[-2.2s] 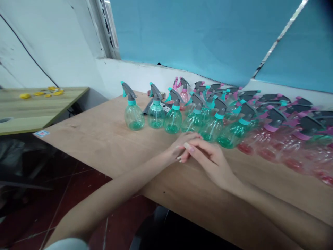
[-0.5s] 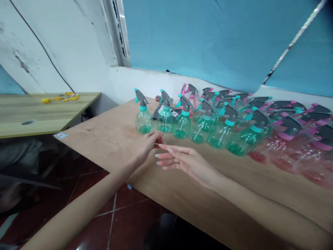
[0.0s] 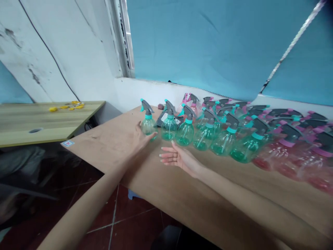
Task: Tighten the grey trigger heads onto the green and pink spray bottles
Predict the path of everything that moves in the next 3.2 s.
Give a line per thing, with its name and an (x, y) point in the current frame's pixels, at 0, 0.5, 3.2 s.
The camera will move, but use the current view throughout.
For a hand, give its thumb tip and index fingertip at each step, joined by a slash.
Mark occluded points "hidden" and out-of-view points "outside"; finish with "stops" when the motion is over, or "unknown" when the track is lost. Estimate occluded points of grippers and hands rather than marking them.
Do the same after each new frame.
green spray bottle with grey trigger head: (149, 125) (167, 151) (323, 187)
left hand: (148, 127)/(145, 123) (173, 165)/(160, 147) unknown
right hand: (173, 142)/(162, 149) (173, 168)/(178, 139) (266, 226)/(253, 193)

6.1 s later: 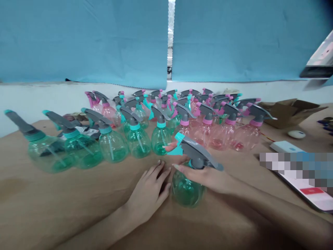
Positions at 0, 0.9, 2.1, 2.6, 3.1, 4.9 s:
right hand: (176, 167)/(171, 155) (179, 171)/(167, 154) (181, 171)/(171, 145) (176, 174)/(171, 147) (176, 174)/(169, 156) unknown

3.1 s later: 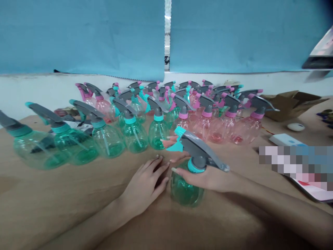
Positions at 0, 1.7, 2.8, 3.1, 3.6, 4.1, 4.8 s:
left hand: (166, 179)/(169, 165) (165, 184)/(168, 170) (146, 232)/(146, 202) (148, 232)/(146, 201) stops

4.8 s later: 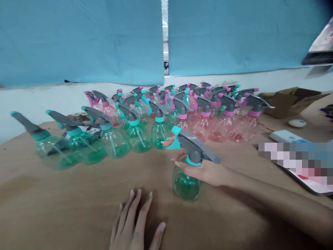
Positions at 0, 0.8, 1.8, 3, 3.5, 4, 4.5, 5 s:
green spray bottle with grey trigger head: (189, 173) (190, 174) (190, 173) (171, 179) (82, 215) outside (20, 166) (25, 162)
left hand: (156, 224)/(150, 196) (155, 223)/(150, 196) (155, 224)/(150, 196) (153, 231)/(147, 200) (92, 239)/(86, 202) outside (16, 172)/(10, 165) (22, 170)/(16, 163)
right hand: (179, 165)/(167, 145) (178, 165)/(167, 140) (179, 165)/(168, 159) (161, 168)/(156, 165) (38, 218)/(52, 183) outside (14, 184)/(55, 144) (27, 169)/(53, 145)

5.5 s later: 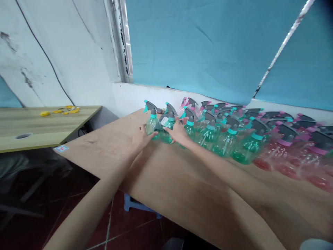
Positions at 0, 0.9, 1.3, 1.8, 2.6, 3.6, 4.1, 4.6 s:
green spray bottle with grey trigger head: (169, 128) (192, 154) (233, 163) (283, 187) (303, 198) (318, 197) (315, 194) hidden
left hand: (152, 131)/(149, 128) (175, 153)/(165, 146) (232, 179)/(212, 167) (281, 212)/(248, 178) (285, 222)/(270, 187) (255, 211)/(254, 182) (257, 212)/(254, 184) (257, 210)/(253, 185)
right hand: (165, 127)/(173, 120) (193, 160)/(198, 149) (243, 172)/(240, 158) (303, 205)/(281, 170) (311, 186)/(298, 162) (309, 186)/(301, 171) (296, 179)/(291, 159) unknown

